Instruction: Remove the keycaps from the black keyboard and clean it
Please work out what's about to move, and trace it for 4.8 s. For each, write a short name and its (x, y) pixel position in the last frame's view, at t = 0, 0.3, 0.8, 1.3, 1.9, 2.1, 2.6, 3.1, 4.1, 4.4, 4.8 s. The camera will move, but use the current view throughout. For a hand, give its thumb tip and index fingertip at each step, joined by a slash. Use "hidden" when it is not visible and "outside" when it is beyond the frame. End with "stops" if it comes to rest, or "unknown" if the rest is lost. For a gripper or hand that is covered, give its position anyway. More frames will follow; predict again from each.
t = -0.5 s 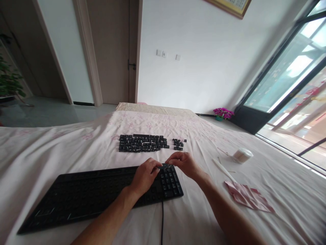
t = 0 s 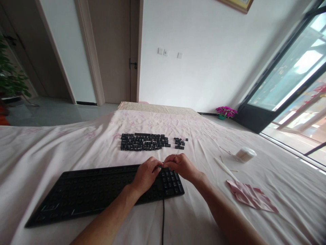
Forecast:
wire keycap puller: (166, 164) (166, 165) (167, 168) (166, 162) (180, 151) (193, 141) (193, 137) (193, 133) (173, 163) (174, 161) (177, 156)
black keycap: hidden hidden hidden hidden (172, 161) (189, 142) stops
left hand: (158, 169)/(163, 168) (165, 172)/(165, 172) (167, 168)/(166, 169) (165, 173)/(165, 160) (166, 172)/(167, 157) (165, 172)/(168, 161) (164, 171)/(169, 164) stops
right hand: (165, 165)/(165, 167) (167, 162)/(166, 171) (173, 165)/(168, 171) (169, 167)/(170, 171) (176, 160)/(174, 157) (190, 143)/(188, 142) (192, 140)/(190, 139) (192, 133)/(190, 137) (175, 160)/(172, 164) (171, 163)/(169, 165) (171, 161)/(170, 165)

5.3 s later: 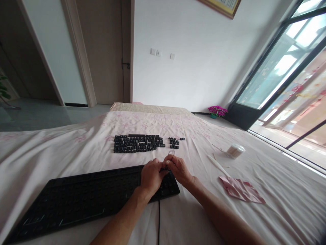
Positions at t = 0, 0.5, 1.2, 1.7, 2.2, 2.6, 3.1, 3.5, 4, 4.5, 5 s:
wire keycap puller: (171, 155) (171, 157) (170, 159) (168, 157) (178, 146) (184, 140) (190, 133) (173, 156) (172, 161) (168, 165) (174, 161)
black keycap: hidden hidden (162, 164) (164, 163) (189, 140) (187, 139) stops
left hand: (166, 172)/(165, 170) (166, 169)/(163, 169) (162, 167)/(163, 160) (161, 164)/(160, 156) (161, 165)/(164, 162) (162, 164)/(164, 163) (161, 165)/(164, 164) (159, 166)/(164, 164) (160, 167)/(166, 165) (165, 171)/(168, 169) (170, 170)/(169, 166)
right hand: (166, 161)/(165, 166) (166, 162)/(165, 167) (171, 156)/(166, 158) (166, 164)/(164, 163) (191, 139)/(189, 139) (189, 139)/(187, 138) (190, 131)/(186, 135) (174, 149)/(171, 150) (172, 159)/(170, 162) (168, 165)/(167, 167) (171, 163)/(169, 165)

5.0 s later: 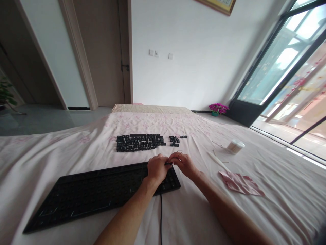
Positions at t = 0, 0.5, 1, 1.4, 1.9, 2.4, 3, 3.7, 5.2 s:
black keyboard: (108, 189) (108, 189) (108, 189) (108, 189) (108, 189) (108, 189) (102, 197) (89, 201) (86, 205)
wire keycap puller: (174, 157) (169, 159) (168, 155) (174, 154) hidden hidden (177, 158) (166, 170) (149, 170)
black keycap: hidden hidden (165, 158) (168, 156) (190, 137) (189, 137) stops
left hand: (170, 166)/(169, 163) (168, 162)/(169, 160) (166, 159)/(163, 151) (167, 159)/(161, 149) (166, 160)/(166, 153) (165, 160)/(167, 155) (149, 168)/(150, 160) (109, 209)/(120, 173) (146, 175)/(151, 171)
right hand: (171, 159)/(169, 162) (172, 157)/(168, 160) (169, 156)/(163, 154) (171, 152)/(170, 153) (193, 137)/(190, 136) (192, 136)/(190, 135) (178, 163)/(176, 164) (165, 167)/(166, 174) (153, 167)/(149, 171)

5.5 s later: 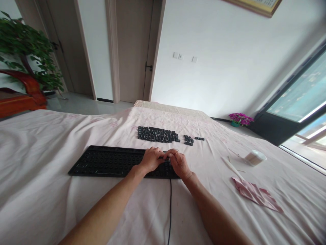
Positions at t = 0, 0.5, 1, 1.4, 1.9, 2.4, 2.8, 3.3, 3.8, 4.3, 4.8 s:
wire keycap puller: (168, 158) (169, 158) (171, 158) (171, 155) (169, 158) (169, 156) (170, 157) (177, 153) (204, 141) (200, 143) (194, 146)
black keycap: hidden hidden hidden hidden hidden (166, 154) (167, 155) (171, 153) (200, 140) (198, 139) (197, 139)
left hand: (165, 160)/(166, 160) (166, 161)/(166, 160) (167, 160)/(168, 158) (164, 159)/(168, 154) (164, 158)/(167, 150) (164, 156)/(164, 150) (165, 156)/(165, 153) (165, 156)/(167, 153) stops
right hand: (170, 153)/(166, 158) (171, 153)/(168, 158) (174, 154)/(169, 158) (175, 155)/(168, 153) (170, 156)/(168, 156) (169, 157)/(169, 156) (169, 158)/(168, 156) (174, 154)/(173, 152) (201, 141)/(200, 141) (199, 140)/(200, 140) (201, 137)/(200, 140)

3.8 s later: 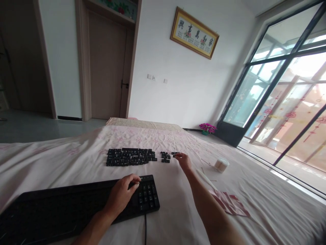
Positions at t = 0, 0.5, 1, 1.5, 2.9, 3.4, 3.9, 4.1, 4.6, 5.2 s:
wire keycap puller: (179, 156) (174, 159) (169, 164) (160, 172) (145, 181) (146, 187) (152, 183) (150, 182) (147, 178) (145, 180)
left hand: (136, 184)/(140, 182) (136, 185)/(140, 182) (137, 184)/(140, 182) (136, 185)/(140, 183) (143, 188)/(142, 189) (146, 185)/(144, 187) (146, 185)/(145, 187) (146, 184)/(145, 185) (139, 184)/(141, 173) (139, 187)/(141, 172)
right hand: (176, 156)/(176, 156) (175, 155)/(175, 155) (176, 152)/(176, 155) (159, 162)/(154, 164) (147, 182)/(144, 185) (147, 188)/(142, 190) (150, 184)/(146, 187) (150, 183)/(145, 185) (149, 181)/(144, 181) (144, 182)/(143, 183)

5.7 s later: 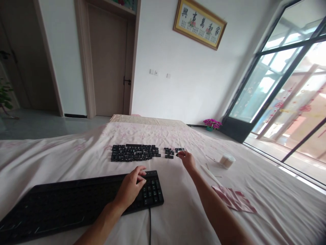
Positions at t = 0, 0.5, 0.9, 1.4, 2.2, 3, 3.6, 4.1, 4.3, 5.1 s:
wire keycap puller: (182, 154) (183, 151) (184, 149) (184, 147) (160, 171) (154, 175) (154, 177) (151, 172) (154, 174) (156, 174)
left hand: (143, 180)/(146, 170) (144, 180)/(148, 174) (144, 180)/(149, 177) (144, 181)/(149, 177) (143, 182)/(149, 178) (152, 183)/(151, 184) (152, 178)/(151, 174) (148, 172)/(148, 167) (147, 174)/(148, 165) (148, 177)/(146, 164)
right hand: (179, 155)/(178, 155) (183, 152)/(182, 151) (182, 151)/(181, 150) (183, 144)/(179, 148) (156, 174)/(155, 176) (155, 175)/(153, 181) (156, 176)/(151, 177) (150, 179)/(147, 175) (151, 177)/(150, 173) (152, 177)/(150, 175)

